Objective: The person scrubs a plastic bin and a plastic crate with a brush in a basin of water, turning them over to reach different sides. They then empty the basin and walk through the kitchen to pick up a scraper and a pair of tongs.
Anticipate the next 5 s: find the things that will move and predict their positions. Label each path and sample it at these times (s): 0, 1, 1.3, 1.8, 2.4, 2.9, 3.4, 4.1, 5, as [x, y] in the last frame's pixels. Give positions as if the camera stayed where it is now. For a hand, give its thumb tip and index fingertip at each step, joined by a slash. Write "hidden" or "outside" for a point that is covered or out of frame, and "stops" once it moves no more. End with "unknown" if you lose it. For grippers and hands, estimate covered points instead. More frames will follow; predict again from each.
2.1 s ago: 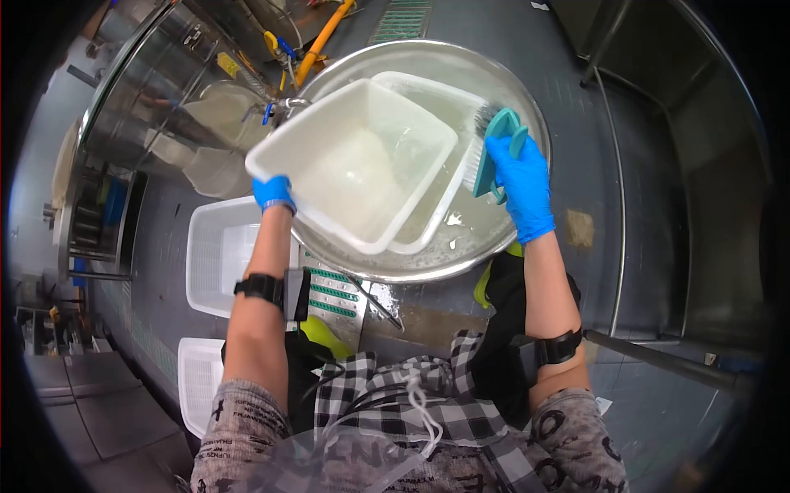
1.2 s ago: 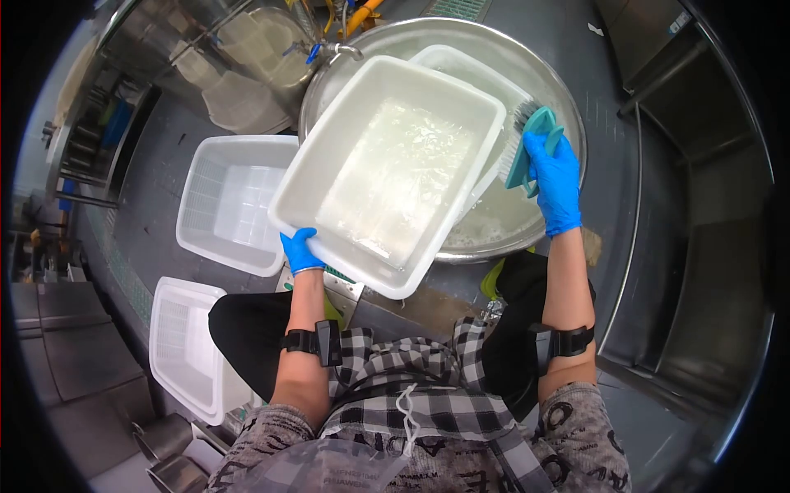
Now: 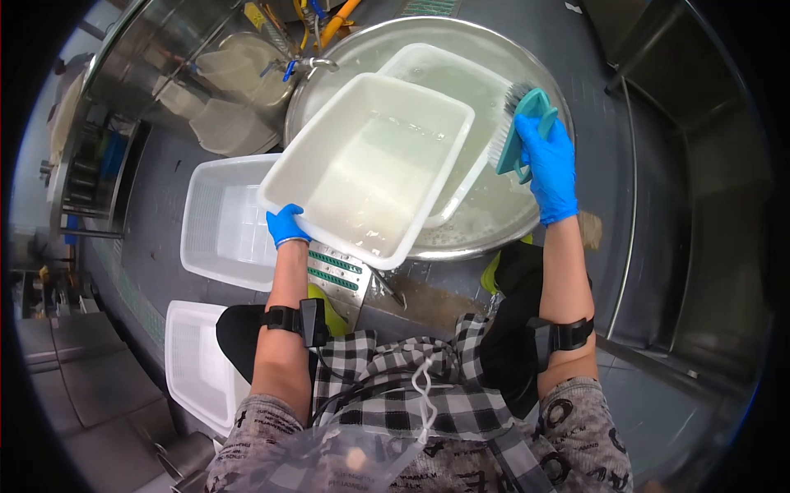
white solid plastic bin: [369, 170] [393, 101] [412, 72] [448, 86] [435, 94] [421, 91] [423, 89] [425, 95] [441, 89]
teal scrub brush: [521, 131] [543, 125] [548, 119] [567, 122] [573, 125] [562, 120] [561, 117] [544, 105] [543, 99]
left hand: [299, 208]/[283, 194] [321, 93]/[313, 84] [372, 18]/[370, 11] [445, 54]/[444, 47] [402, 68]/[403, 55] [391, 113]/[381, 110] [423, 169]/[418, 167] [376, 97]/[367, 97] [431, 75]/[416, 68]
right hand: [523, 121]/[525, 122] [544, 116]/[546, 114] [550, 110]/[551, 108] [566, 112]/[568, 120] [575, 114]/[577, 119] [564, 111]/[563, 111] [563, 110]/[564, 109] [544, 99]/[548, 104] [541, 91]/[544, 93]

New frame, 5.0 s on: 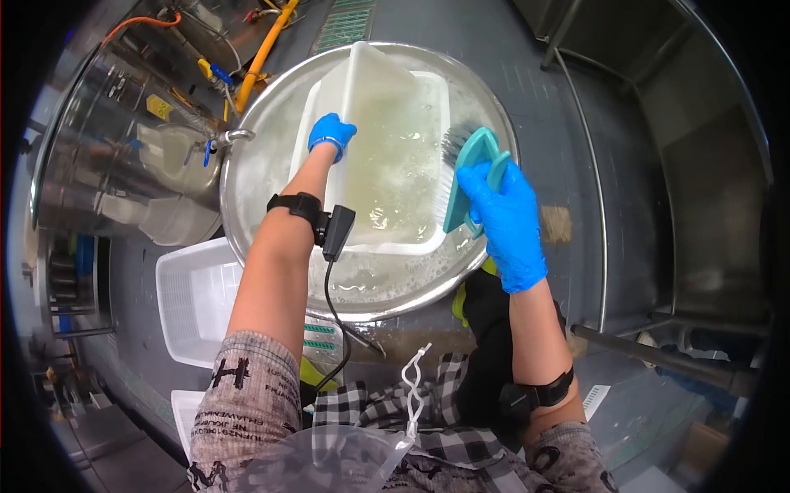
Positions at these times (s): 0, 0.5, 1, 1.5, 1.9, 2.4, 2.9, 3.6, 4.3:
white solid plastic bin: [368, 142] [358, 127] [348, 124] [348, 154] [357, 156] [335, 168] [356, 153] [343, 155] [297, 189]
teal scrub brush: [469, 176] [467, 177] [460, 183] [462, 184] [463, 185] [463, 195] [457, 193] [469, 190] [473, 209]
left hand: [354, 131]/[337, 124] [342, 124]/[335, 122] [356, 174]/[343, 175] [258, 130]/[279, 138] [320, 125]/[315, 124] [315, 176]/[301, 182] [336, 200]/[327, 198] [317, 151]/[313, 152] [250, 216]/[246, 216]
right hand: [465, 173]/[471, 162] [461, 175]/[467, 162] [456, 183]/[461, 171] [459, 184]/[465, 170] [459, 185]/[464, 172] [458, 192]/[463, 180] [450, 192]/[456, 178] [465, 189]/[467, 178] [464, 209]/[468, 197]

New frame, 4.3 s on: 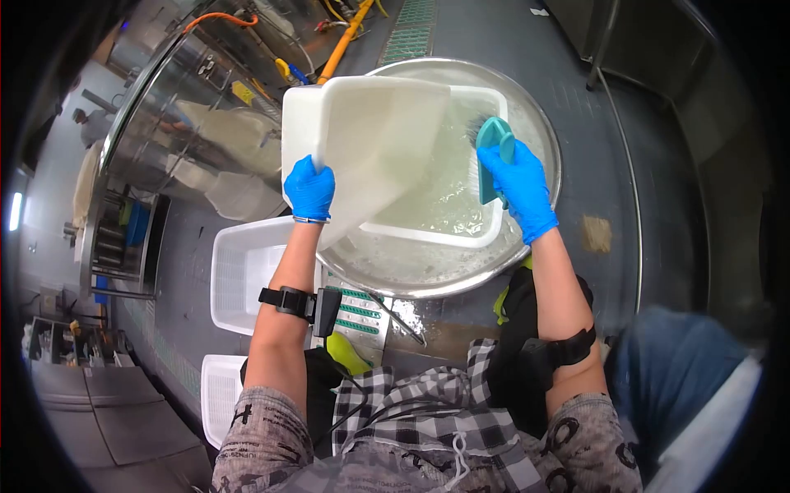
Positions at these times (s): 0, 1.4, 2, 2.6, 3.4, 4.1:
white solid plastic bin: [360, 150] [309, 278] [314, 292] stops
teal scrub brush: [492, 157] [224, 257] [287, 225] [292, 238] [267, 252] [305, 211]
left hand: [320, 166]/[317, 166] [275, 312]/[272, 306] [279, 318]/[278, 307] [284, 315]/[284, 305] stops
right hand: [484, 153]/[489, 150] [224, 274]/[231, 252] [290, 233]/[288, 224] [287, 255]/[294, 252] [270, 264]/[273, 246] [284, 221]/[293, 210]

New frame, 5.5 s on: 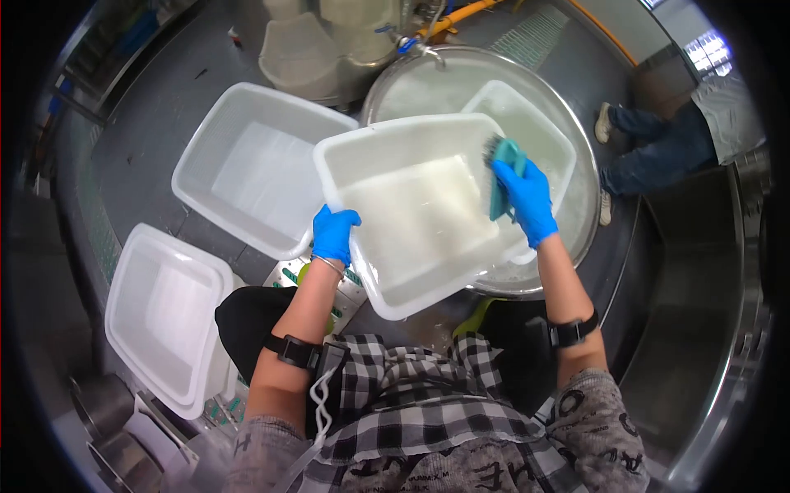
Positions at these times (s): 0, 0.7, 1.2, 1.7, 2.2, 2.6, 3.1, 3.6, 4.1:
white solid plastic bin: [417, 210] [497, 159] [498, 138] [479, 148] [455, 170] [479, 182] [471, 189] stops
teal scrub brush: [502, 177] [608, 229] [596, 228] [505, 253] [480, 279] [465, 274] [461, 285] [455, 284] [451, 279]
left hand: [355, 220]/[354, 206] [447, 155]/[440, 147] [447, 124]/[442, 106] [434, 191]/[434, 186] [386, 226]/[373, 218] [416, 231]/[417, 222] [413, 238]/[413, 229] [414, 238]/[414, 226] [423, 241]/[417, 228]
right hand: [496, 167]/[499, 166] [620, 219]/[613, 219] [604, 215]/[596, 215] [505, 243]/[499, 241] [485, 258]/[477, 256] [457, 266]/[456, 253] [451, 279]/[447, 267] [444, 280]/[441, 271] [438, 281]/[435, 264]

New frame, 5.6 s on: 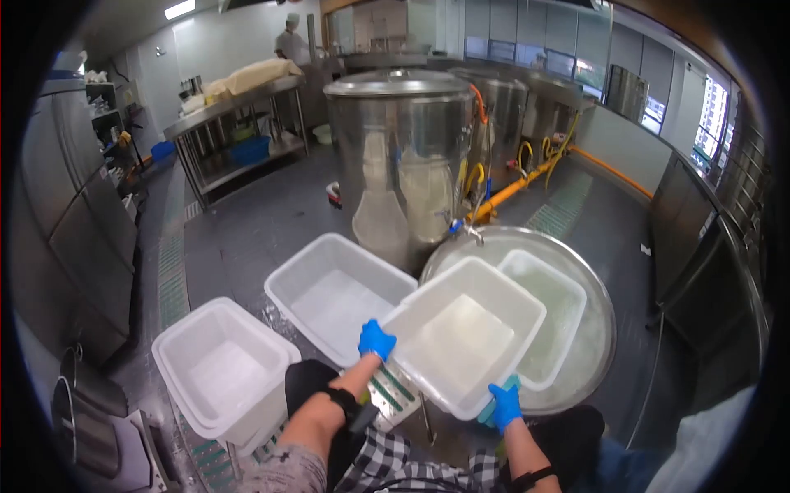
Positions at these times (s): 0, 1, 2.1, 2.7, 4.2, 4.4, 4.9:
white solid plastic bin: [463, 335] [461, 347] [466, 346] [402, 302] [343, 288] stops
teal scrub brush: [499, 401] [518, 402] [527, 397] [539, 371] [521, 380] [537, 364] [620, 352]
left hand: [389, 333]/[376, 324] [413, 333]/[400, 324] [399, 360]/[397, 357] [369, 355]/[366, 349] [405, 356]/[401, 352] [416, 357]/[415, 351] [502, 371]/[500, 368]
right hand: [491, 386]/[506, 373] [506, 397]/[514, 386] [515, 390]/[521, 381] [545, 356]/[540, 355] [526, 366]/[523, 362] [546, 350]/[543, 345] [633, 345]/[637, 337]

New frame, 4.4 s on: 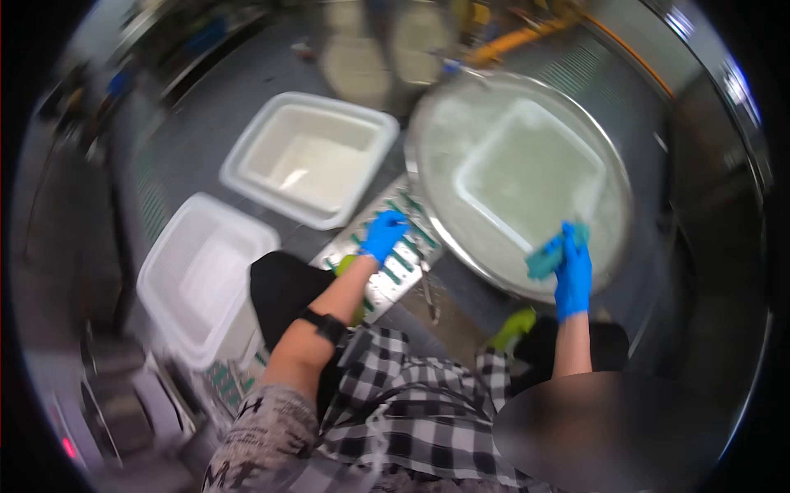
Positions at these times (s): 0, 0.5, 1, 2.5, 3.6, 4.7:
teal scrub brush: [555, 250] [648, 258] [645, 253] [650, 267] [649, 262] [555, 190]
white perforated plastic crate: [530, 176] [530, 176] [534, 180] [542, 160] [513, 129] [427, 174]
left hand: [405, 227]/[404, 220] [509, 247]/[507, 243] [518, 252]/[519, 248] [602, 146]/[603, 141] [523, 62]/[498, 72] [376, 120]/[375, 136]
right hand: [568, 235]/[564, 227] [663, 255]/[667, 246] [655, 249]/[659, 243] [663, 262]/[665, 256] [660, 256]/[662, 250] [550, 198]/[550, 187]

